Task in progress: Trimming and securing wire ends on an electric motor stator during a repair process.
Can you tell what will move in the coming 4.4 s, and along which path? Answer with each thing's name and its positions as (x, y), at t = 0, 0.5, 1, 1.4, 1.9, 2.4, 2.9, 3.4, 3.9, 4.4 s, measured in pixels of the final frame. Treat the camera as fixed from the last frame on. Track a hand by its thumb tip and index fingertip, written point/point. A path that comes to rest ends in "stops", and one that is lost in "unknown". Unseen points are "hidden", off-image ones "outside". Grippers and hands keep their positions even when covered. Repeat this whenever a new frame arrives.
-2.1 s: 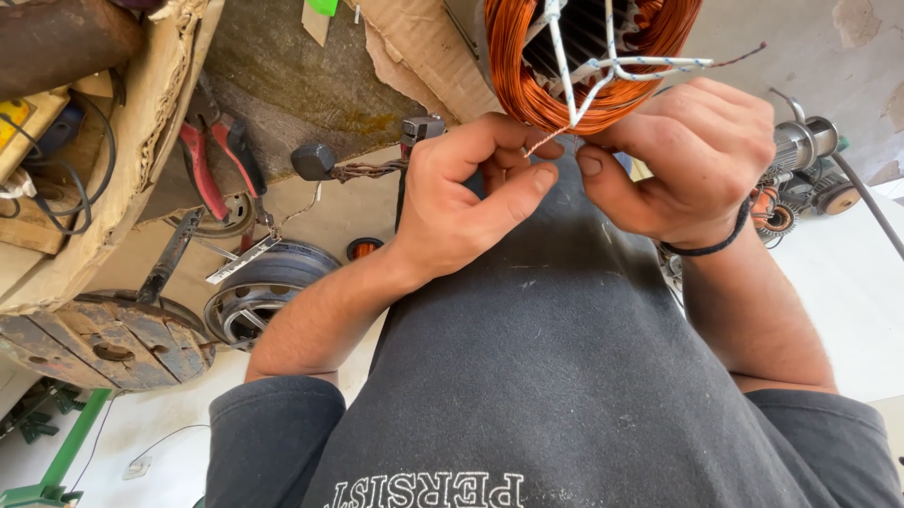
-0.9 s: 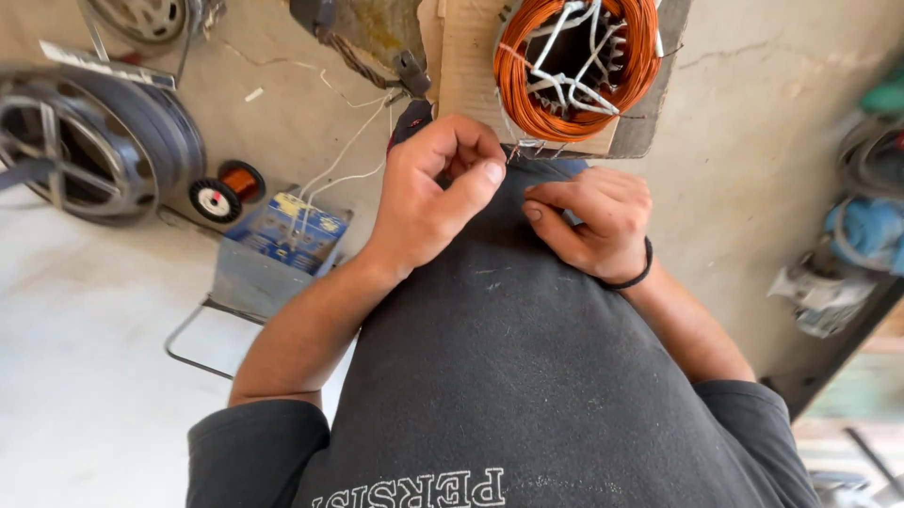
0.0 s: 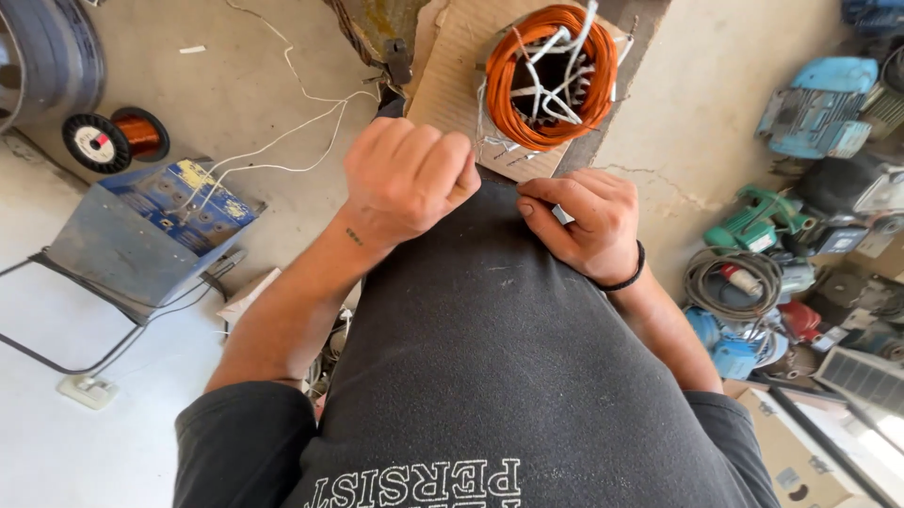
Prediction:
white-sleeved copper wire ends: (480, 144) (478, 137) (481, 141) (476, 136) (474, 128) (470, 128) (485, 119) (481, 120) (481, 117) (482, 112)
left hand: (468, 147)/(453, 155) (465, 141)/(480, 160) (467, 149)/(474, 161) (470, 132)/(463, 146) (473, 124)/(465, 121) (461, 139)/(463, 122) (478, 134)/(475, 125) (477, 124)/(474, 121) (475, 128)/(469, 121) (472, 134)/(466, 122)
right hand: (520, 199)/(524, 193) (483, 184)/(485, 177) (490, 175)/(494, 168) (485, 180)/(486, 173) (482, 157)/(474, 140) (484, 155)/(473, 142) (482, 153)/(475, 133) (485, 150)/(480, 124) (475, 123)/(489, 119) (482, 120)/(487, 119)

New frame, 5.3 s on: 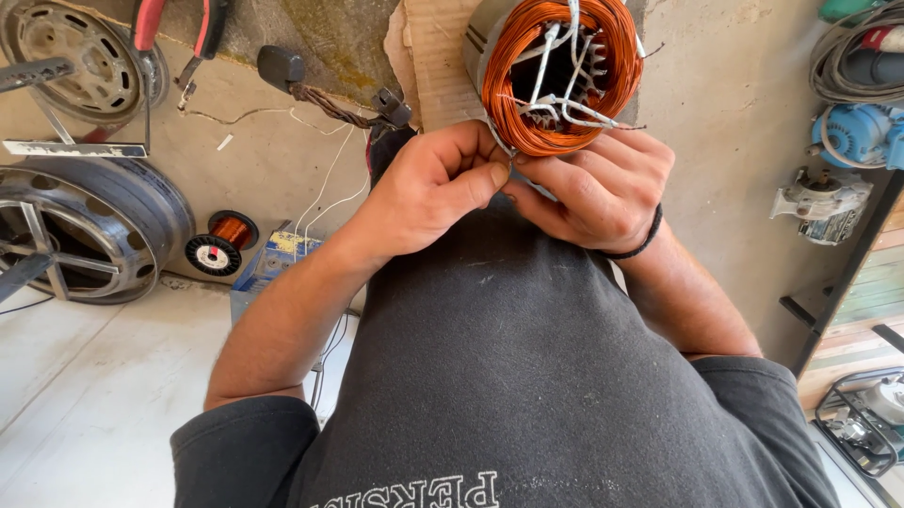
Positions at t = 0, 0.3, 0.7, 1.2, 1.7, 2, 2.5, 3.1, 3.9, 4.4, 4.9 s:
left hand: (509, 173)/(509, 178) (501, 171)/(499, 167) (490, 162)/(493, 160) (502, 172)/(502, 158) (489, 163)/(496, 155) (499, 172)/(499, 159) (509, 171)/(505, 159) (500, 167)/(501, 163) (504, 168)/(501, 156) stops

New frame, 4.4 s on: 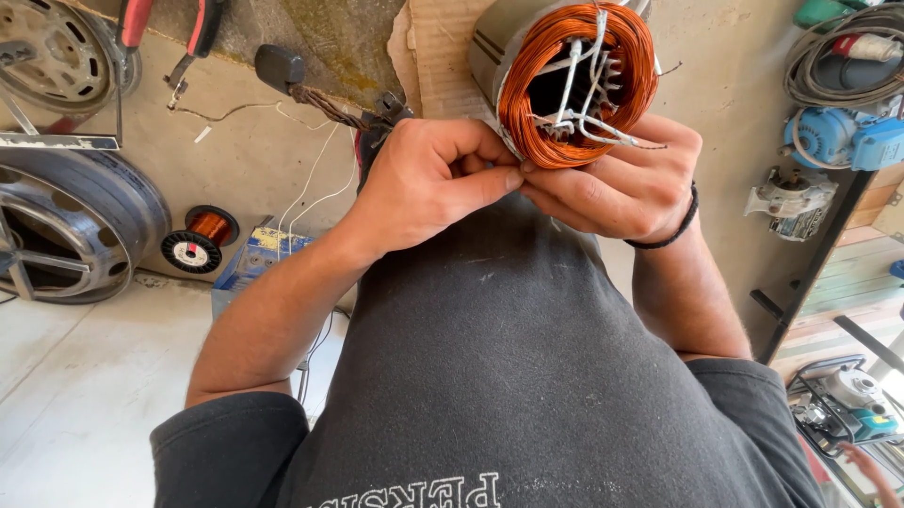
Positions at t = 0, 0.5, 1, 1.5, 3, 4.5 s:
white-sleeved copper wire ends: (521, 165) (522, 161) (519, 161) (517, 161) (540, 177) (536, 180)
left hand: (515, 176)/(514, 169) (516, 176)/(513, 165) (521, 177)/(508, 176) (516, 178)/(504, 174) (546, 207)/(538, 180) (524, 189)/(516, 179)
right hand: (530, 179)/(531, 176) (535, 168)/(530, 173) (538, 169)/(534, 176) (533, 165)/(537, 172) (562, 173)/(578, 169) (549, 181)/(580, 185)

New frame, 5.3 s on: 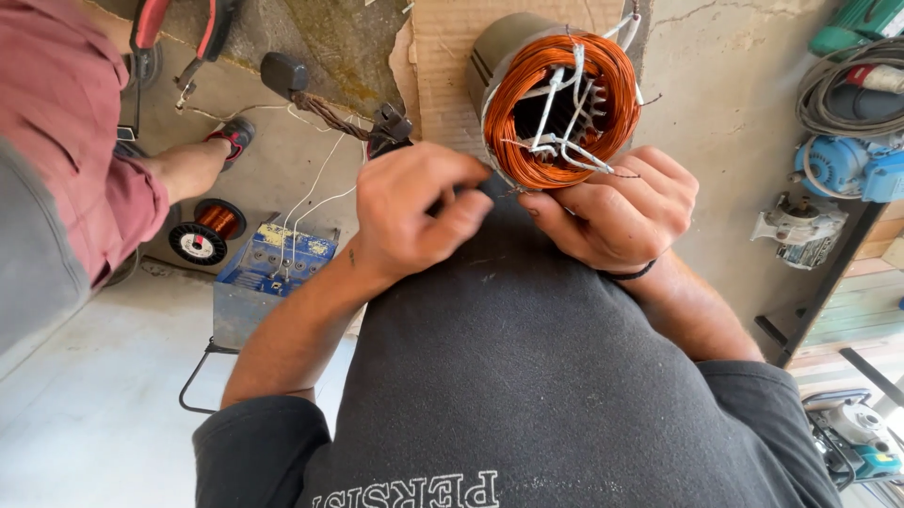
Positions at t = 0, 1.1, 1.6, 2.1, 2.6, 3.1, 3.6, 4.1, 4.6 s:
white-sleeved copper wire ends: (517, 190) (514, 188) (500, 182) (517, 190) stops
left hand: (487, 195)/(488, 170) (499, 192)/(506, 199) (491, 226)/(508, 210) (487, 210)/(500, 194) (510, 196)/(515, 192) (514, 207)/(520, 206) (494, 170)/(494, 163) (496, 220)/(509, 203) (498, 250)/(520, 227)
right hand: (531, 197)/(561, 203) (533, 191)/(551, 194) (525, 169)/(521, 192) (540, 222)/(560, 211) (510, 206)/(534, 204) (516, 197)/(530, 203) (516, 204)/(525, 206) (517, 196)/(532, 200) (518, 197)/(527, 198)

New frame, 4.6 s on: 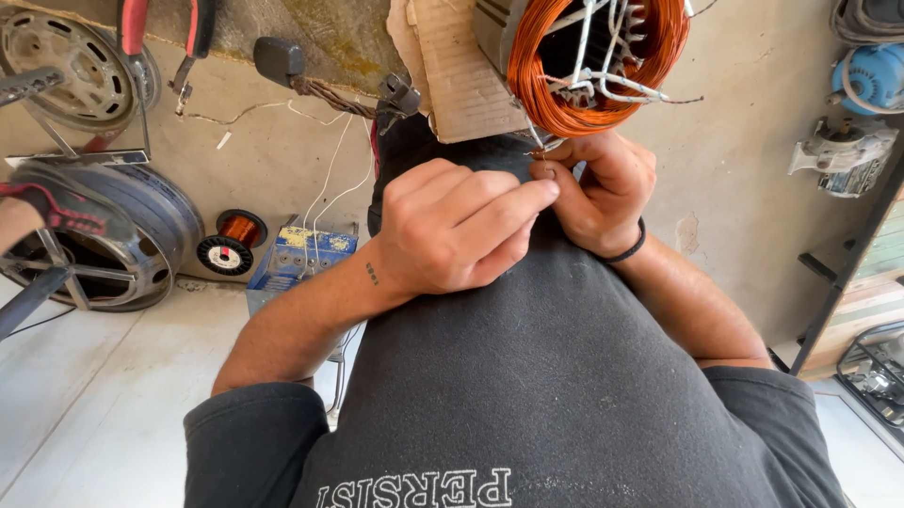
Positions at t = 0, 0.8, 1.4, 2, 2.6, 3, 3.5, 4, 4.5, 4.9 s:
left hand: (531, 215)/(552, 186) (543, 170)/(550, 159) (539, 172)/(567, 157) (521, 149)/(529, 131) (541, 155)/(534, 150) (537, 152)/(531, 161) (526, 173)/(519, 161) (533, 167)/(534, 162) (521, 153)/(521, 164) (537, 168)/(528, 164)
right hand: (541, 156)/(551, 156) (547, 153)/(548, 159) (546, 173)/(559, 169) (548, 173)/(552, 157) (549, 155)/(565, 158) (537, 141)/(552, 154) (528, 153)/(563, 151) (538, 165)/(557, 160) (540, 156)/(553, 165) (535, 170)/(548, 172)

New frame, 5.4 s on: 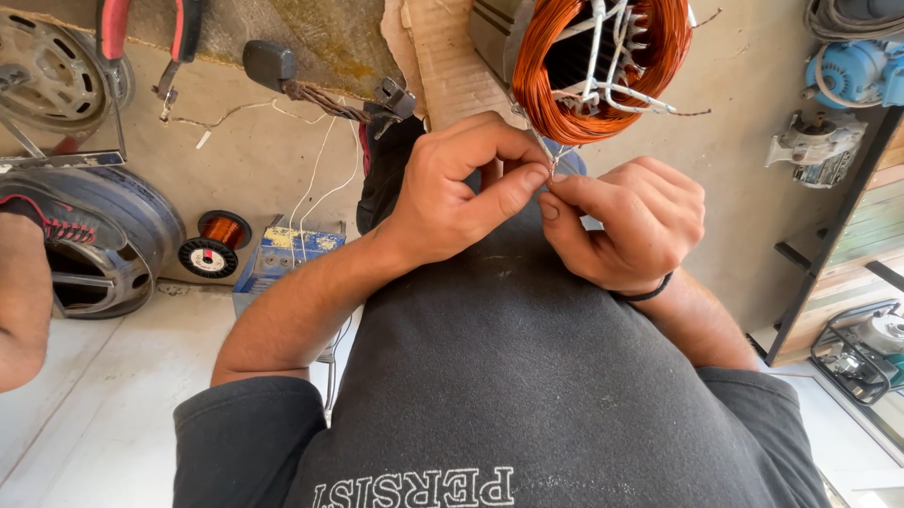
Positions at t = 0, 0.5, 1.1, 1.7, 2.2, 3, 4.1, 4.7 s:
white-sleeved copper wire ends: (552, 168) (541, 156) (540, 155) (539, 158) (541, 161) (537, 155) (544, 159) (546, 163)
left hand: (544, 172)/(546, 162) (532, 162)/(534, 153) (525, 164)/(528, 162) (532, 165)/(524, 173) (524, 153)/(528, 152) (529, 160)/(519, 165) (528, 164)/(527, 164) (538, 178)/(534, 171)
right hand: (551, 185)/(555, 181) (533, 163)/(548, 170) (539, 168)/(545, 171) (558, 153)/(557, 163) (541, 173)/(551, 174) (539, 165)/(551, 169) (553, 168)/(561, 176) (544, 167)/(555, 168)

